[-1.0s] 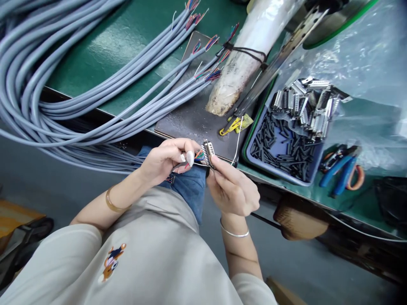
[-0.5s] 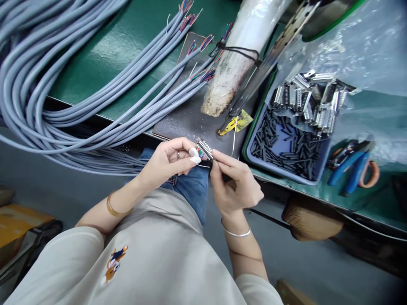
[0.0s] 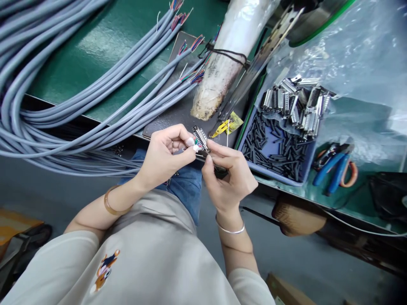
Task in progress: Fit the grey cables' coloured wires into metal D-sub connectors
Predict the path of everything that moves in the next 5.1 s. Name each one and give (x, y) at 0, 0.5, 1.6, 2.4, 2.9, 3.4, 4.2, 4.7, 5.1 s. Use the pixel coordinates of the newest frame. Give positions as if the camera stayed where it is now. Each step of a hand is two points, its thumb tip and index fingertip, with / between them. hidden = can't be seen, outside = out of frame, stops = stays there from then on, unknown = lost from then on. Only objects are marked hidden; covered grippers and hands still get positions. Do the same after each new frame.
grey cable with coloured wires: (187, 148) (188, 144) (188, 145) (187, 146) (196, 169) (177, 173) (186, 164) (188, 173) (188, 178)
metal D-sub connector: (201, 139) (209, 133) (208, 134) (206, 137) (218, 157) (195, 170) (208, 151) (210, 160) (212, 165)
small black sleeve tube: hidden hidden hidden hidden hidden hidden (213, 166) (212, 174) (213, 179)
left hand: (200, 151)/(191, 150) (204, 143)/(197, 143) (210, 144)/(197, 146) (209, 145)/(195, 147) (201, 180)/(211, 171) (184, 175)/(183, 174) (200, 166)/(192, 165) (199, 178)/(207, 166) (206, 185)/(204, 186)
right hand: (206, 158)/(207, 164) (211, 150)/(213, 156) (209, 150)/(213, 154) (206, 151)/(209, 158) (222, 163)/(224, 167) (314, 115)/(274, 153) (222, 167)/(216, 168) (218, 171)/(211, 173) (212, 168)/(206, 160)

